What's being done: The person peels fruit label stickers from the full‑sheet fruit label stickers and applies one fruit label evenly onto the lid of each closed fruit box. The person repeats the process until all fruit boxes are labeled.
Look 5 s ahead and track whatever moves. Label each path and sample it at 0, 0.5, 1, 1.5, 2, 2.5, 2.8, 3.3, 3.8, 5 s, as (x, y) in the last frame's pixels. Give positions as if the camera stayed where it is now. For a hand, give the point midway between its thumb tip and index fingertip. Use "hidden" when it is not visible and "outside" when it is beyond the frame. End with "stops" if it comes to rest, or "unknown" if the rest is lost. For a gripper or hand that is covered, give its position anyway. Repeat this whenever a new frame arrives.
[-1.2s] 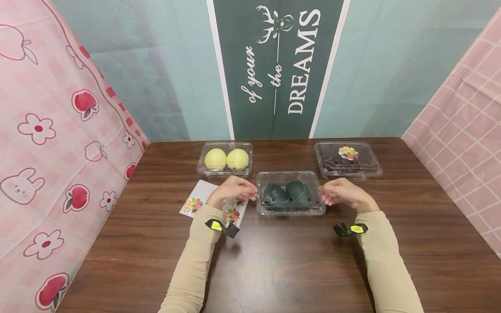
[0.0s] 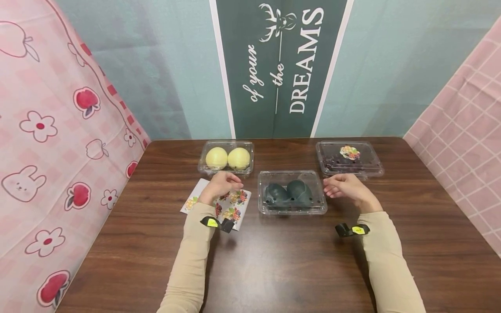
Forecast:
white sheet of fruit stickers: (217, 203) (217, 203) (217, 203) (218, 203) (217, 203) (218, 202) (220, 201) (221, 196) (228, 185) (238, 178)
colorful fruit label sticker: (193, 203) (193, 203) (193, 203) (196, 203) (195, 203) (196, 202) (196, 201) (199, 196) (208, 184) (230, 177)
left hand: (245, 186) (219, 184) (200, 186) (199, 191) (199, 192) (201, 191) (203, 188) (207, 180) (219, 167) (247, 165)
right hand: (331, 183) (333, 179) (326, 174) (328, 176) (328, 176) (329, 175) (329, 174) (326, 173) (307, 173) (263, 170)

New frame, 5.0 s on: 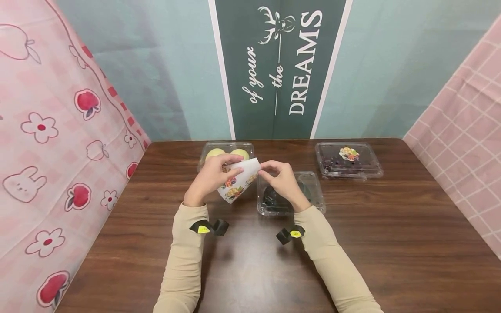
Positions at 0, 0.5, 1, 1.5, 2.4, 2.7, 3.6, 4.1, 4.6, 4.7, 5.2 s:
white sheet of fruit stickers: (237, 179) (239, 175) (244, 167) (246, 162) (243, 161) (237, 164) (247, 177) stops
colorful fruit label sticker: (229, 178) (229, 172) (233, 160) (236, 155) (233, 152) (230, 153) (249, 163) stops
left hand: (246, 166) (232, 161) (227, 155) (236, 156) (232, 153) (231, 154) (254, 165) stops
right hand: (262, 171) (265, 171) (270, 165) (272, 164) (278, 160) (270, 163) (261, 167) stops

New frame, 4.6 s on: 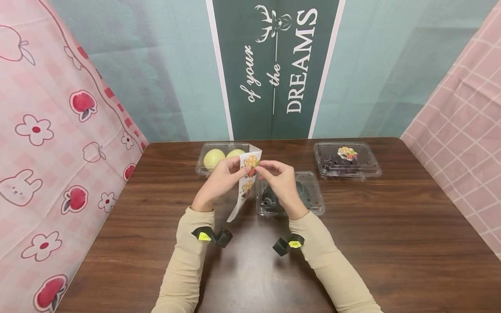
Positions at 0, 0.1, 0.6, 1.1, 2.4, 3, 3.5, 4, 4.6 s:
colorful fruit label sticker: (250, 165) (250, 166) (251, 163) (252, 164) (251, 169) (251, 170) (249, 172) (246, 179) (244, 180)
right hand: (262, 166) (262, 166) (264, 164) (266, 164) (264, 164) (264, 165) (262, 168) (257, 175) (256, 177)

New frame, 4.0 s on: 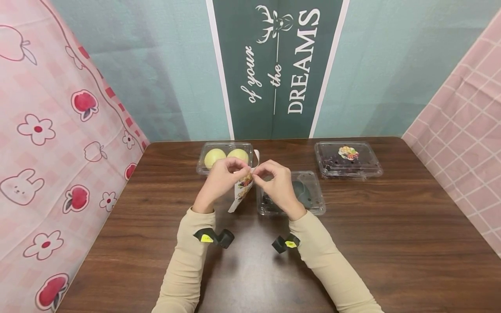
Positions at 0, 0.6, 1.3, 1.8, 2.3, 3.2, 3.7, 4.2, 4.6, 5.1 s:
left hand: (253, 170) (249, 167) (248, 168) (251, 170) (249, 166) (245, 163) (241, 162) (242, 166) stops

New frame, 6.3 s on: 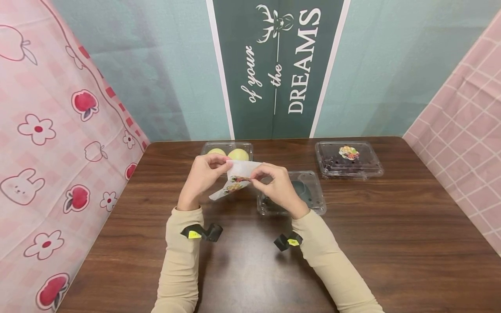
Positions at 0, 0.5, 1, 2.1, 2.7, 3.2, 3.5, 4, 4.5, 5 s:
white sheet of fruit stickers: (237, 176) (237, 174) (236, 177) (221, 184) (224, 201) (221, 211) (215, 208) stops
colorful fruit label sticker: (240, 179) (243, 183) (252, 172) (261, 163) (263, 161) (262, 160) (263, 160) (264, 160) (266, 161) (272, 163)
left hand: (235, 164) (230, 161) (230, 163) (203, 173) (194, 185) (187, 204) (183, 206) (186, 208) (185, 212) (193, 207)
right hand: (256, 180) (257, 183) (267, 173) (276, 165) (278, 164) (278, 164) (279, 163) (280, 163) (281, 164) (287, 164)

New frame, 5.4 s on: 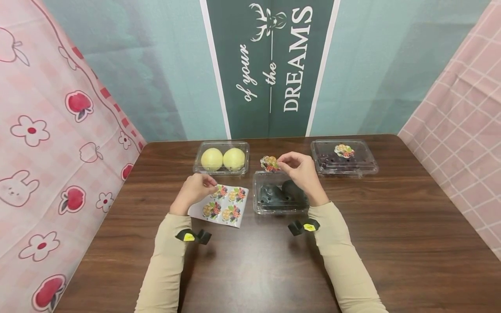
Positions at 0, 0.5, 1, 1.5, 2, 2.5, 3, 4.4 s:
colorful fruit label sticker: (270, 163) (272, 165) (274, 170) (271, 172) (271, 171) (270, 171) (272, 171) (282, 181)
left hand: (219, 189) (243, 178) (262, 170) (266, 170) (267, 173) (266, 172) (266, 170) (263, 173)
right hand: (284, 163) (286, 168) (287, 169) (284, 170) (286, 167) (286, 170) (287, 169) (297, 179)

